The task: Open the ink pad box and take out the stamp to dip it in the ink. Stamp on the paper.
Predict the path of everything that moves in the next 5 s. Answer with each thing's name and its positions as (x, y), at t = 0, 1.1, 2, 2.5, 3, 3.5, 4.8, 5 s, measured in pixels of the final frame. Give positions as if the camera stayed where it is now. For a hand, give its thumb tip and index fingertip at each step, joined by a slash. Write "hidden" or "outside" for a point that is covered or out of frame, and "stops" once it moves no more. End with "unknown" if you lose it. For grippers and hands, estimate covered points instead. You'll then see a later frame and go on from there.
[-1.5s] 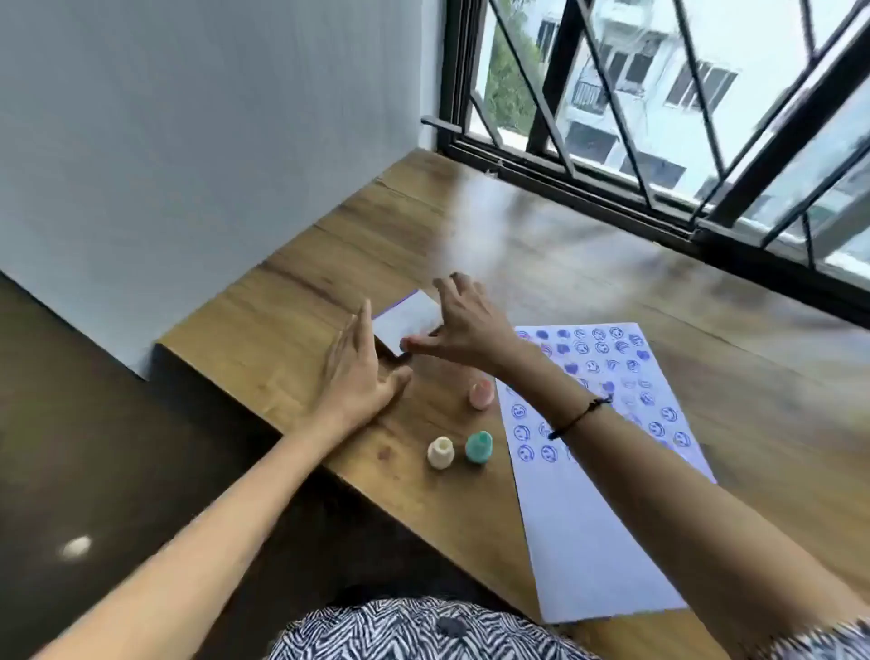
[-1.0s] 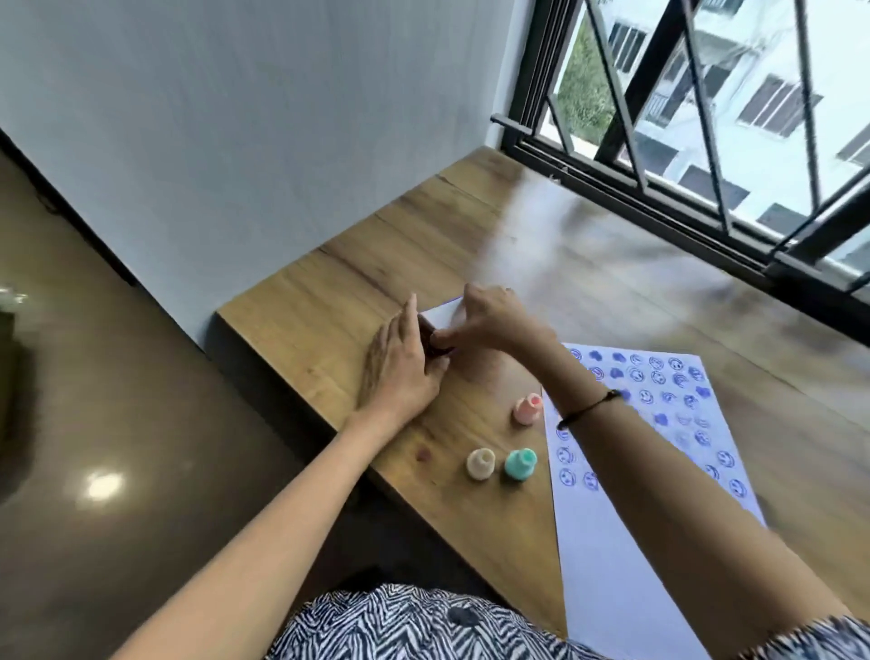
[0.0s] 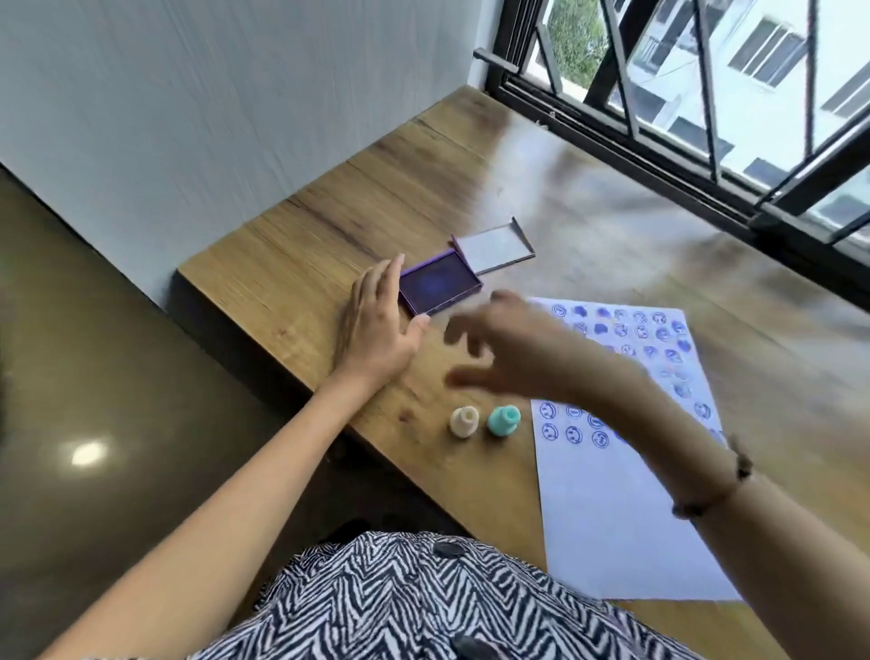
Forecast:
cream stamp: (464, 420) (425, 284) (446, 274) (431, 265) (560, 319) (724, 388) hidden hidden
cream stamp cap: hidden (386, 303) (388, 300) (398, 298) (416, 303) (645, 447) (700, 447) (701, 445)
left hand: (423, 313)/(394, 252) (388, 304)/(397, 298) (396, 302)/(397, 299) (405, 302)/(402, 296) (423, 309)/(421, 300) (656, 459)/(652, 446) (702, 457)/(693, 432) (705, 456)/(694, 432)
right hand: (445, 375)/(453, 341) (431, 279)/(427, 278) (454, 272)/(446, 268) (445, 251)/(438, 254) (454, 263)/(445, 258) (711, 386)/(723, 385) (737, 458)/(738, 455) (731, 456)/(730, 452)

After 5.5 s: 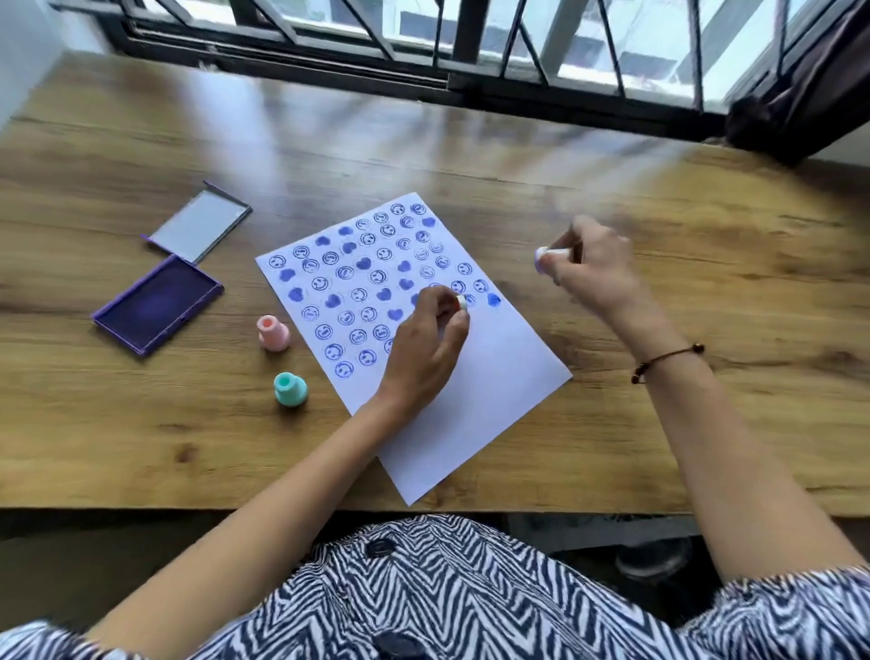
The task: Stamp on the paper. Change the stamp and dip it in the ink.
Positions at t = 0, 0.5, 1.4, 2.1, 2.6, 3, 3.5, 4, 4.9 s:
cream stamp: (552, 257) (506, 295) (389, 250) (306, 197) stops
pink stamp: (273, 333) (273, 333) (273, 333) (273, 333) (231, 326) (170, 272) hidden hidden (508, 294)
cream stamp cap: (461, 302) (465, 301) (374, 254) hidden hidden hidden hidden hidden hidden
pink stamp cap: hidden hidden hidden hidden (210, 337) (141, 346) (149, 351) (153, 344) (439, 326)
left hand: (460, 311)/(457, 296) (465, 312)/(461, 296) (379, 261)/(382, 258) (218, 340)/(221, 301) (211, 325)/(219, 324) (151, 334)/(158, 342) (157, 346)/(154, 343) (164, 346)/(162, 337) (445, 341)/(436, 321)
right hand: (535, 253)/(550, 257) (499, 291)/(501, 292) (388, 245)/(389, 249) (235, 272)/(267, 265) (220, 318)/(229, 326) (155, 270)/(149, 276) (131, 287)/(142, 286) (144, 297)/(152, 294) (505, 294)/(501, 290)

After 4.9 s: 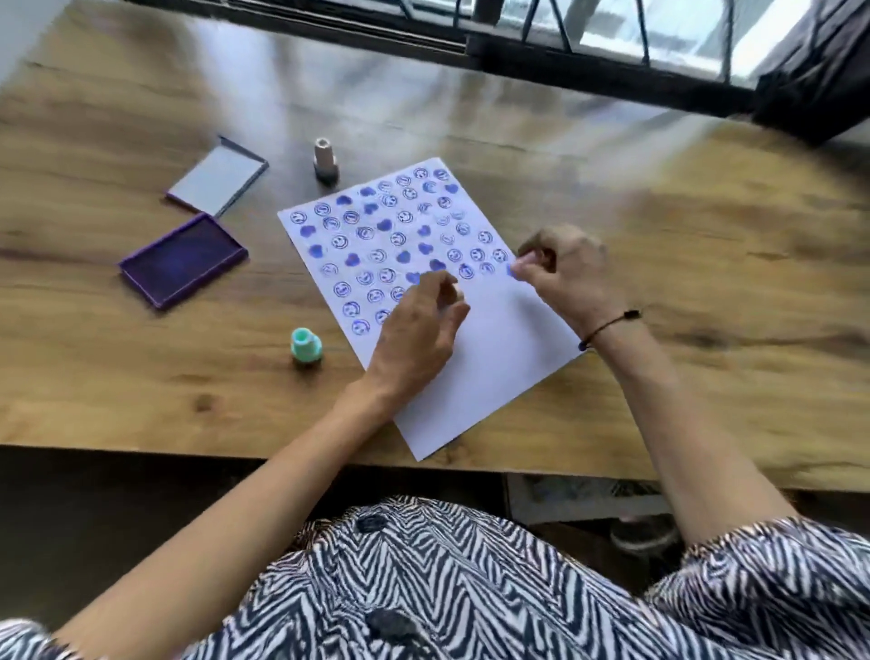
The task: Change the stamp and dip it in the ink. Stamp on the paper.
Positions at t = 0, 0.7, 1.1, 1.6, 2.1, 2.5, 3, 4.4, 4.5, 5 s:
pink stamp: (525, 263) (499, 275) (524, 266) (559, 252) (543, 269) (493, 274) (445, 234) (353, 158) stops
teal stamp: (304, 344) (304, 344) (304, 344) (304, 344) (304, 344) (304, 344) (304, 344) (234, 314) (229, 318) (164, 260)
pink stamp cap: (457, 290) (454, 295) (455, 295) (459, 295) (461, 293) (465, 273) (431, 233) hidden hidden hidden
teal stamp cap: hidden hidden hidden hidden hidden hidden hidden (208, 329) (203, 335) (158, 324)
left hand: (462, 305)/(453, 286) (465, 301)/(453, 281) (467, 300)/(454, 282) (468, 303)/(455, 285) (466, 299)/(458, 278) (470, 279)/(474, 271) (440, 230)/(439, 239) (208, 334)/(202, 315) (201, 336)/(198, 322) (165, 326)/(171, 323)
right hand: (523, 261)/(519, 257) (504, 263)/(504, 262) (508, 265)/(501, 271) (539, 251)/(561, 247) (526, 266)/(544, 261) (476, 272)/(490, 267) (428, 235)/(446, 236) (226, 324)/(217, 317) (224, 329)/(209, 321) (163, 250)/(158, 250)

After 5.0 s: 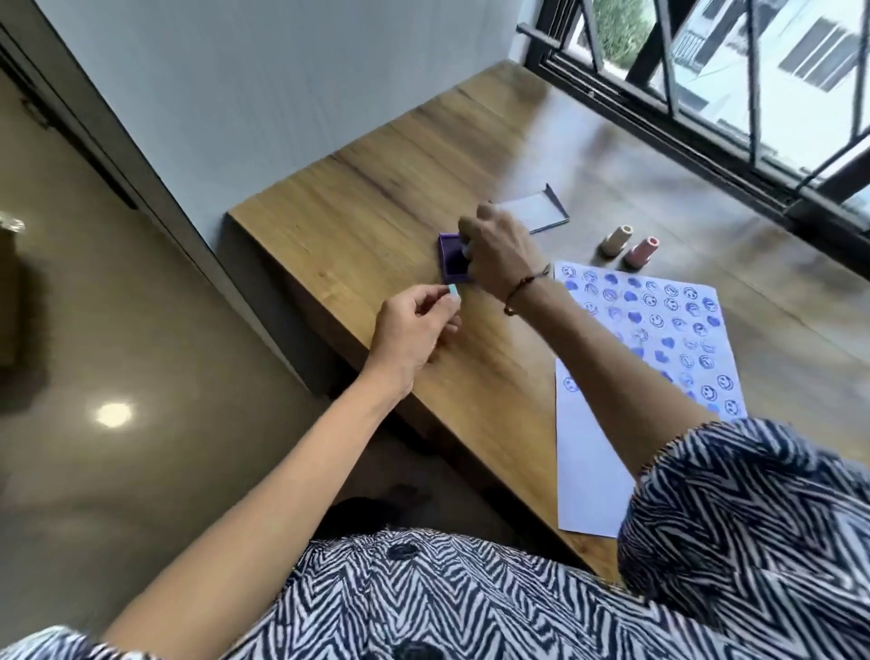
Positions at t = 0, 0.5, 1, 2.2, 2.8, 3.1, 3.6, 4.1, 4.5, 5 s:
teal stamp: (468, 249) (476, 236) (512, 233) (716, 420) (697, 418) (694, 416) (695, 416) (804, 441) (771, 441) (749, 417)
teal stamp cap: (453, 290) (454, 295) (478, 301) (650, 388) (648, 386) (646, 385) (647, 389) (648, 391) (647, 390) (645, 374)
left hand: (455, 294)/(460, 295) (459, 297)/(461, 297) (481, 307)/(486, 302) (649, 393)/(649, 379) (648, 391)/(647, 379) (643, 389)/(644, 375) (645, 394)/(646, 379) (645, 396)/(648, 386) (647, 395)/(650, 382) (647, 384)/(652, 372)
right hand: (476, 244)/(470, 241) (483, 238)/(471, 236) (510, 236)/(508, 228) (724, 418)/(721, 408) (719, 416)/(711, 408) (714, 418)/(704, 413) (708, 417)/(694, 413) (788, 431)/(817, 435) (757, 434)/(782, 435) (749, 416)/(759, 409)

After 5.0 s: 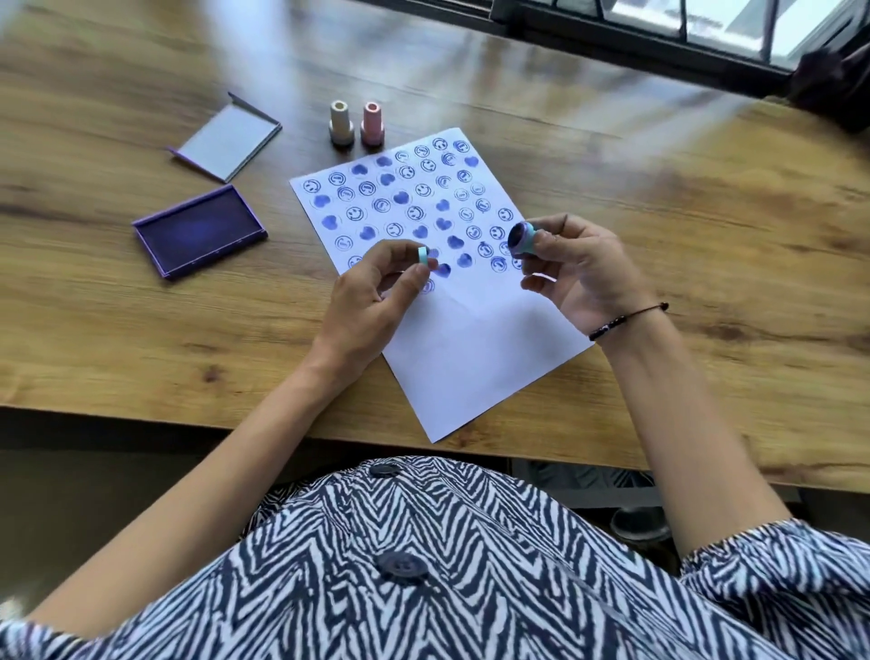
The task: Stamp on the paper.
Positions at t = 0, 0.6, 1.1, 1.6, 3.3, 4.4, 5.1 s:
teal stamp: (525, 240) (160, 208) (324, 159) (526, 263) (355, 165) (479, 270) (475, 273)
teal stamp cap: (423, 256) (196, 276) (254, 262) (472, 260) (449, 274) stops
left hand: (428, 265)/(429, 249) (189, 273)/(205, 265) (253, 257)/(272, 251) (468, 263)/(466, 249) (439, 281)/(436, 269) (446, 281)/(439, 265) (445, 280)/(438, 260)
right hand: (523, 239)/(525, 229) (166, 192)/(159, 189) (315, 169)/(312, 153) (518, 264)/(520, 250) (344, 174)/(338, 156) (487, 262)/(472, 263) (485, 266)/(470, 269)

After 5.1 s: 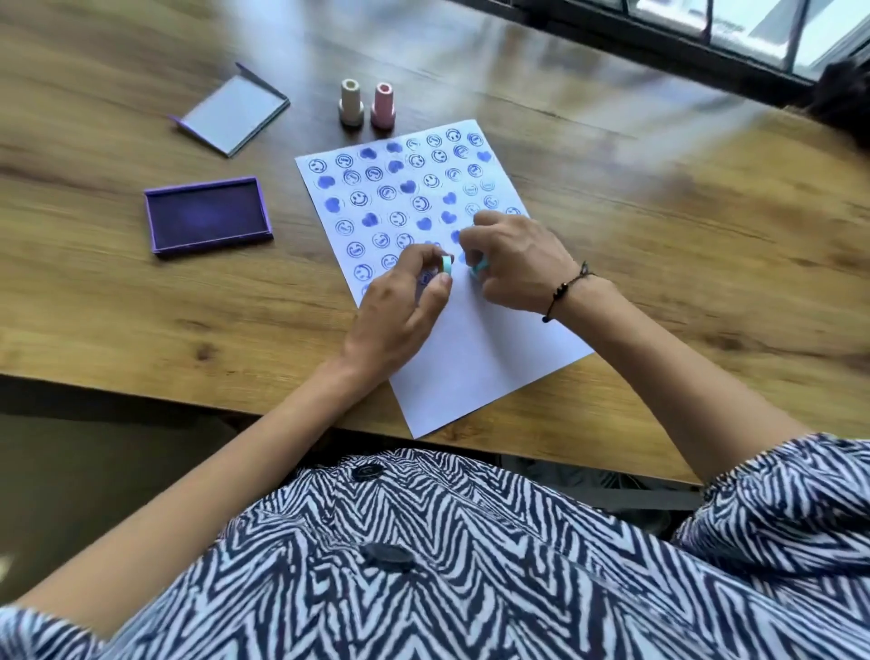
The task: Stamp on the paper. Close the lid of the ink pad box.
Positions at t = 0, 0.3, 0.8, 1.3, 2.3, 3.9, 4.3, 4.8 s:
grey ink pad lid: (232, 112) (232, 112) (232, 112) (232, 112) (232, 112) (211, 190) (227, 186) (277, 211)
purple ink pad: (208, 215) (208, 215) (208, 215) (208, 215) (208, 215) (109, 234) (10, 218) (10, 218)
teal stamp: (478, 267) (569, 214) (547, 238) (470, 248) hidden (221, 101) stops
left hand: (447, 272)/(442, 251) (447, 272)/(440, 250) (439, 268)/(433, 244) (445, 263)/(449, 236) (171, 189)/(149, 150) (118, 263)/(147, 69) (144, 262)/(184, 90) (173, 275)/(157, 100)
right hand: (489, 260)/(473, 262) (547, 229)/(563, 213) (529, 245)/(542, 226) (463, 255)/(464, 233) (263, 99)/(264, 62) (152, 101)/(143, 175) (100, 233)/(183, 117) (197, 255)/(268, 176)

